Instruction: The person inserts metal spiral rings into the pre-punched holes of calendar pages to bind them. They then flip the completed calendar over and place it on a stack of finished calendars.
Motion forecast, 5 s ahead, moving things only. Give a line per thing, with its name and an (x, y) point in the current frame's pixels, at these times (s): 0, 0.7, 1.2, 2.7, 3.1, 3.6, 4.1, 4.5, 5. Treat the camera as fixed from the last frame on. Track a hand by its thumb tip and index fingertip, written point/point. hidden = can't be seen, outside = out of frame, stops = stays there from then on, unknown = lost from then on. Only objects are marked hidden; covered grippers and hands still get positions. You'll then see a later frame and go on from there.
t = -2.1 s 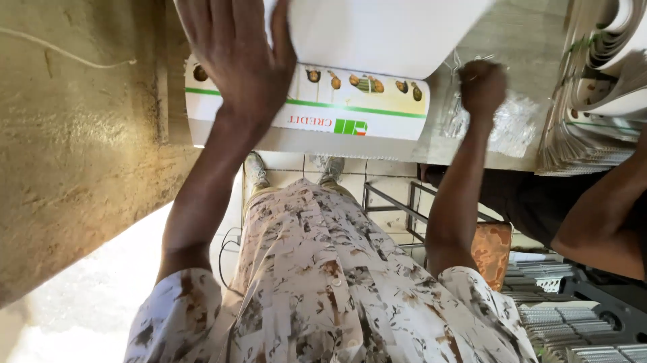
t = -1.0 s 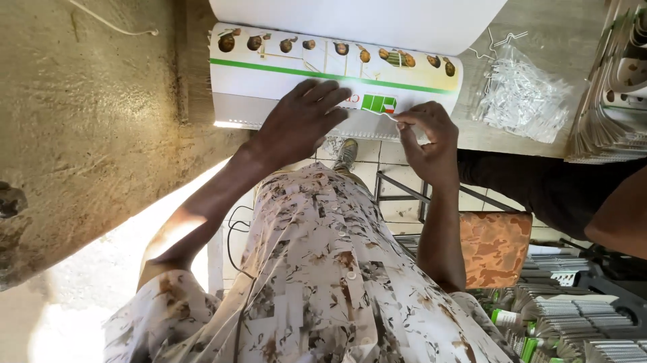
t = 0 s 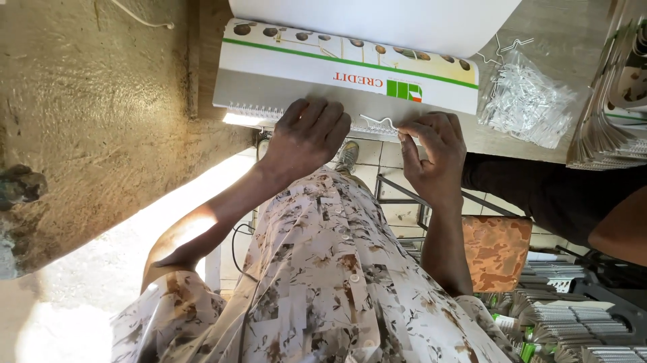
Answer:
white wire calendar hanger: (385, 123) (360, 124) (352, 123) hidden hidden hidden hidden (385, 115) hidden
spiral-bound wall calendar: (346, 81) (341, 78) (346, 80) (349, 72) (347, 70) (344, 73) (350, 75) (355, 76) (354, 55)
left hand: (338, 112)/(337, 119) (325, 109)/(327, 116) (318, 107)/(316, 121) (365, 104)/(371, 114) (361, 105)/(371, 112) (358, 107)/(365, 118) (378, 121)/(376, 109) (371, 110)/(372, 120) (371, 61)/(372, 72)
right hand: (405, 130)/(399, 128) (380, 129)/(374, 129) (367, 124)/(363, 129) (386, 103)/(384, 109) (385, 104)/(384, 112) (382, 110)/(381, 116) (379, 113)/(383, 115) (384, 110)/(389, 112) (532, 44)/(520, 41)

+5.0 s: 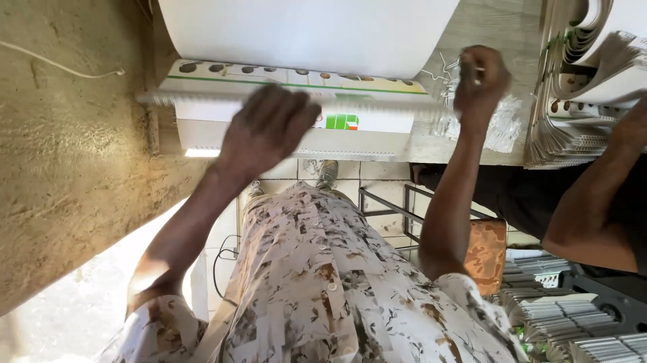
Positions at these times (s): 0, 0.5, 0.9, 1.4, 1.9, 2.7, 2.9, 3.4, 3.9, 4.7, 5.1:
white wire calendar hanger: hidden hidden (343, 140) (336, 140) (326, 146) (294, 144) (293, 145) (312, 137) hidden hidden (325, 102)
spiral-bound wall calendar: (295, 89) (306, 46) stops
spiral-bound wall calendar: (298, 131) (298, 131) (298, 131) (282, 114) (280, 110) (256, 114) (259, 116) (271, 112) (266, 103) (272, 90) (269, 90)
left hand: (306, 95)/(306, 106) (316, 144)/(321, 119) (278, 159)/(286, 145) (282, 141)/(289, 138) (284, 132)/(288, 140) (263, 131)/(265, 139) (268, 133)/(267, 139) (299, 137)/(300, 145) (301, 122)/(307, 128) (301, 96)/(308, 104) (303, 91)/(307, 102)
right hand: (464, 64)/(454, 61) (447, 79)/(447, 83) (362, 138)/(359, 135) (354, 141)/(351, 143) (346, 145)/(345, 147) (313, 143)/(310, 147) (312, 142)/(310, 147) (319, 137)/(323, 134) (325, 127)/(323, 130) (337, 104)/(329, 107) (328, 102)/(329, 101)

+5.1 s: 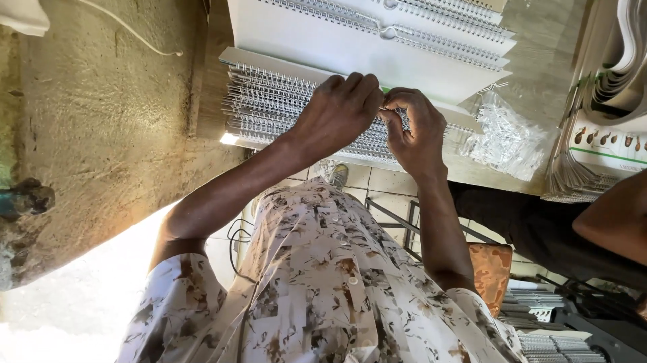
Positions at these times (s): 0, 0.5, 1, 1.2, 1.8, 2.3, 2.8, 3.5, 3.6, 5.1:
white wire calendar hanger: (383, 108) hidden hidden hidden (386, 23) (386, 23) (386, 23) (386, 23) (388, 33) hidden
spiral-bound wall calendar: (346, 89) (368, 48) (370, 44) (372, 52) (372, 52) (372, 52) (372, 52) (381, 57) (393, 54) hidden
bunch of spiral-bound calendars: (369, 36) (369, 36) (369, 36) (369, 36) (369, 36) (369, 36) (369, 36) (393, 33) (406, 25) (442, 14)
left hand: (362, 95)/(363, 105) (397, 120)/(394, 107) (361, 74)/(395, 31) (362, 74)/(395, 40) (358, 74)/(386, 54) (333, 72)/(354, 61) (354, 87)/(355, 67) (375, 74)/(359, 84) (381, 76)/(362, 84) (343, 105)/(310, 102)
right hand: (384, 109)/(385, 108) (404, 56)/(405, 58) (475, 104)/(476, 95) (469, 97)/(469, 98) (471, 96)/(469, 89) (472, 96)/(469, 97) (473, 82)/(477, 79) (446, 75)/(485, 31) (491, 63)/(503, 9) outside

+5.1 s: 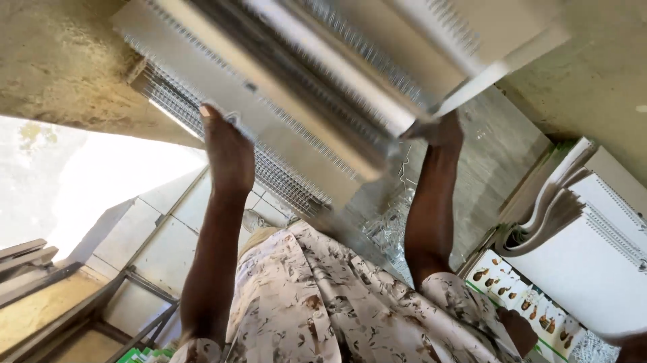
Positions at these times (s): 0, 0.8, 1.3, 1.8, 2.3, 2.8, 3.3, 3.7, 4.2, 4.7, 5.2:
bunch of spiral-bound calendars: (323, 71) (278, 99) (237, 107) (227, 96) (164, 14) (164, 19) (200, 34) (223, 58) (217, 40) (181, 15) (146, 17)
Happy New Year 2026 calendar: hidden (394, 43) (321, 65) (297, 44) outside outside (289, 8) outside (286, 0) outside outside
left hand: (214, 102)/(206, 92) (202, 129)/(196, 113) (197, 153)/(210, 137) (121, 238)/(164, 219) (184, 58)/(212, 12) (205, 99)/(219, 15) (156, 61)/(189, 44) (235, 37)/(273, 36) (232, 60)/(258, 61) (261, 18)/(299, 9) outside
right hand: (489, 88)/(457, 60) (416, 103)/(420, 94) (391, 191)/(396, 154) (403, 190)/(404, 132) (356, 192)/(351, 178) (344, 148)/(338, 133) (325, 127)/(349, 100) (356, 114)/(349, 97) (290, 141)/(288, 113) (283, 130)/(297, 90) (268, 138)/(273, 109)

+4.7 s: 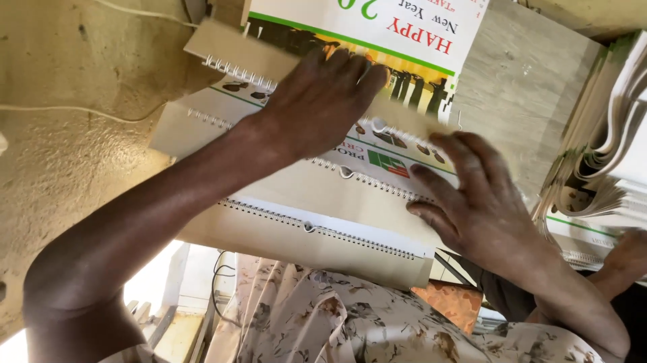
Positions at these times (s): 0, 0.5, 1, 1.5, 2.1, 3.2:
bunch of spiral-bound calendars: (323, 182) (314, 200) (313, 199) (327, 193) (326, 195) (325, 202)
Happy New Year 2026 calendar: (349, 61) (362, 72) (346, 72) (368, 54) (352, 62) (353, 66)
left hand: (332, 100)/(372, 78) (340, 100)/(370, 71) (352, 74)/(362, 93) (330, 67)/(346, 57) (318, 74)/(361, 71) (329, 101)/(348, 97)
right hand: (408, 209)/(415, 173) (411, 233)/(399, 200) (416, 211)/(394, 190) (408, 177)/(406, 156) (408, 196)/(392, 142) (425, 207)/(401, 205)

